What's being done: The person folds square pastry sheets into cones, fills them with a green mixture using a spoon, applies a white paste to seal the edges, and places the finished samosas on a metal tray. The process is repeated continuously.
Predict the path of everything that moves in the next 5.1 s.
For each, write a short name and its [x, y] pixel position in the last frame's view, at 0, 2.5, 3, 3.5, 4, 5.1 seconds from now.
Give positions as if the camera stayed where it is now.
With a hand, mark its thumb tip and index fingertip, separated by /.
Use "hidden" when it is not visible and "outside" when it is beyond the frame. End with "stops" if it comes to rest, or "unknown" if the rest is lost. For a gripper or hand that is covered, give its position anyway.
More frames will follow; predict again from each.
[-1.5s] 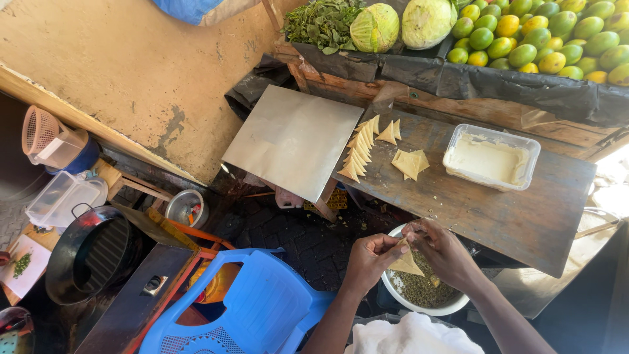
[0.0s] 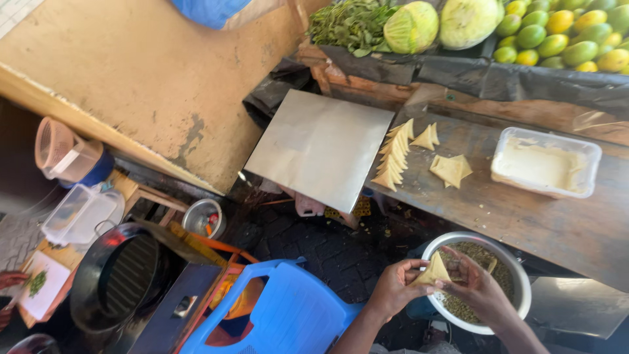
folded triangular samosa: [433, 270] [425, 144] stops
samosa pastry wrapper: [448, 170] [449, 155] [433, 246] [387, 303] [404, 288] [431, 230]
small gold spoon: [490, 266] [490, 266] [490, 266] [490, 266] [490, 266] [476, 288]
left hand: [433, 288]/[429, 263] [395, 281]/[383, 278] [437, 271]/[425, 252] [391, 321]/[392, 315] [407, 330]/[405, 320] [448, 249]/[437, 246]
right hand: [441, 280]/[443, 248] [447, 171]/[446, 167] [444, 249]/[442, 245] [391, 312]/[387, 292] [395, 313]/[388, 302] [489, 293]/[492, 297]

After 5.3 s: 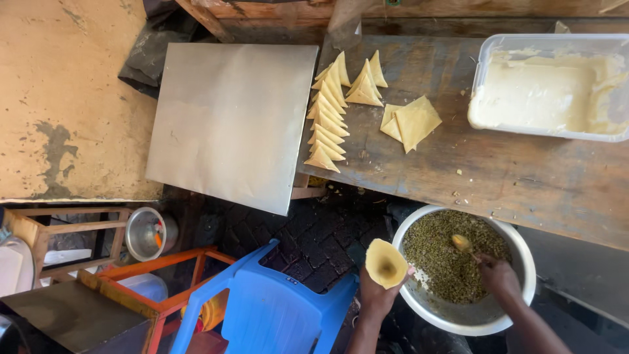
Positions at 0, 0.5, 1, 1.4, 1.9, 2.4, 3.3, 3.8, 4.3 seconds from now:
samosa pastry wrapper: [385, 264] [405, 256] [461, 265] [442, 242] [433, 258] outside outside outside outside
small gold spoon: [466, 247] [458, 245] [487, 267] [481, 250] [516, 278] stops
left hand: [414, 270]/[402, 262] [419, 270]/[409, 253] [481, 287]/[473, 261] [449, 252]/[448, 232] [452, 278]/[448, 256] outside outside outside outside/[528, 349]
right hand: [479, 260]/[477, 255] [469, 257]/[463, 248] [509, 306]/[503, 283] [522, 298]/[511, 276] [454, 311]/[449, 300] outside outside outside outside

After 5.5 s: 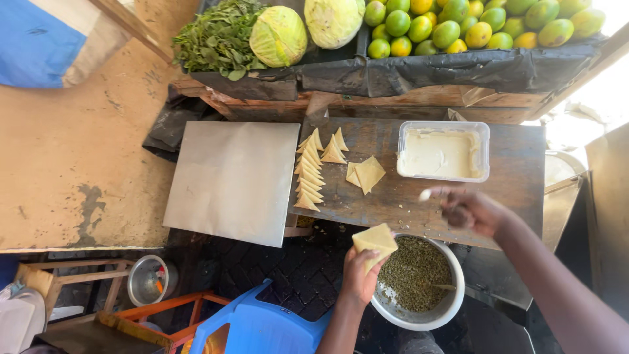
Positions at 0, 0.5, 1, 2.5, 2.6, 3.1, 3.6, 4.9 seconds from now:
samosa pastry wrapper: [374, 245] [336, 320] [305, 338] [312, 333] [306, 339] outside outside outside
left hand: [375, 252]/[377, 231] [328, 335]/[345, 300] [300, 353]/[308, 315] [308, 348]/[311, 317] outside/[307, 325] outside outside outside
right hand: [446, 201]/[428, 196] [385, 346]/[356, 317] [349, 328]/[319, 294] [357, 353]/[327, 311] outside/[325, 315] outside outside [342, 334]/[337, 287]

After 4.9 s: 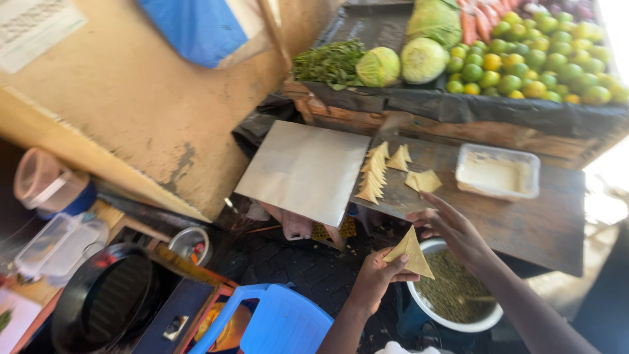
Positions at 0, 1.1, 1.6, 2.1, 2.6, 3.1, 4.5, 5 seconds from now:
samosa pastry wrapper: [410, 254] [361, 272] [391, 243] [428, 201] [413, 193] [388, 163] [394, 165] [394, 165]
samosa pastry wrapper: [428, 182] [428, 182] [428, 182] [428, 182] [428, 182] [428, 182] [378, 265] [398, 295]
left hand: [404, 254]/[412, 251] [363, 265]/[366, 248] [391, 233]/[393, 228] [416, 211]/[407, 199] [407, 209]/[386, 193] [355, 286]/[337, 278] [365, 255]/[382, 261] [396, 307]/[404, 292]
right hand: [427, 218]/[421, 196] [381, 243]/[375, 219] [404, 222]/[399, 208] [439, 201]/[435, 185] [414, 207]/[414, 203] [386, 176]/[391, 168] [385, 276]/[378, 266] [395, 304]/[403, 285]

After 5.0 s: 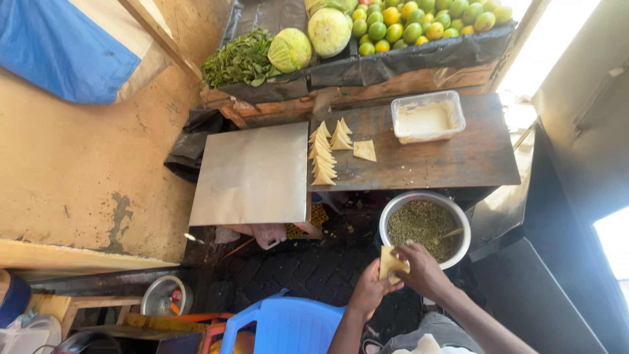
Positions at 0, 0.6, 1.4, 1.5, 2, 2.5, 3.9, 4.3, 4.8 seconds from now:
samosa pastry wrapper: [392, 265] [392, 234] [369, 184] [370, 192] [387, 228] [431, 209] [421, 216] [432, 200] [401, 202]
small gold spoon: [451, 233] [451, 233] [427, 246] [418, 243] [422, 230] [449, 208] [449, 212] [445, 207] [422, 214]
left hand: [395, 276]/[397, 259] [402, 262]/[397, 257] [384, 209]/[366, 202] [386, 217]/[369, 209] [399, 243]/[387, 235] [445, 216]/[433, 204] [428, 227]/[420, 216] [441, 204]/[431, 192] [413, 208]/[403, 201]
right hand: [393, 274]/[394, 253] [409, 252]/[401, 240] [428, 248]/[429, 243] [418, 242]/[417, 240] [433, 235]/[428, 234] [476, 223]/[458, 205] [474, 223]/[459, 212] [491, 210]/[466, 196] [462, 215]/[442, 204]

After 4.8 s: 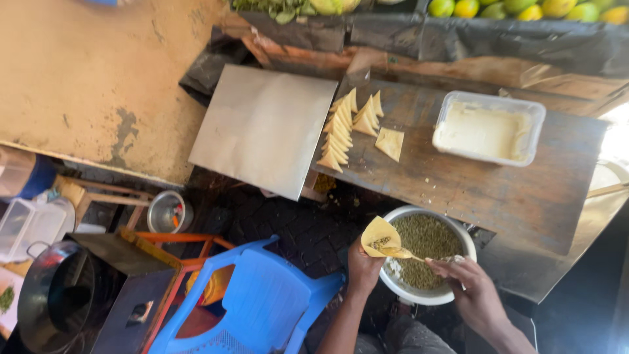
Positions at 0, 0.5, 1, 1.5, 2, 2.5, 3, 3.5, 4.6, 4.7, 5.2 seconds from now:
samosa pastry wrapper: [380, 238] [368, 236] [422, 246] [361, 343] [292, 341] [326, 317] [323, 308] [318, 297] [349, 261] [351, 257] [436, 196]
small gold spoon: [406, 255] [438, 261] hidden hidden hidden [432, 236] stops
left hand: [395, 248]/[387, 233] [379, 249]/[377, 237] [439, 273]/[434, 252] outside/[379, 336] outside/[302, 345] [348, 331]/[353, 315] [321, 295]/[337, 276] [312, 301]/[328, 280] [355, 258]/[346, 244] [357, 256]/[348, 243] [432, 207]/[433, 188]
right hand: [450, 280]/[431, 258] [438, 259]/[439, 256] [446, 295]/[437, 278] outside [295, 347]/[297, 321] [315, 322]/[318, 295] [326, 307]/[320, 277] [353, 306]/[355, 289] [474, 141]/[465, 123] [469, 144]/[461, 130] [494, 184]/[468, 172]

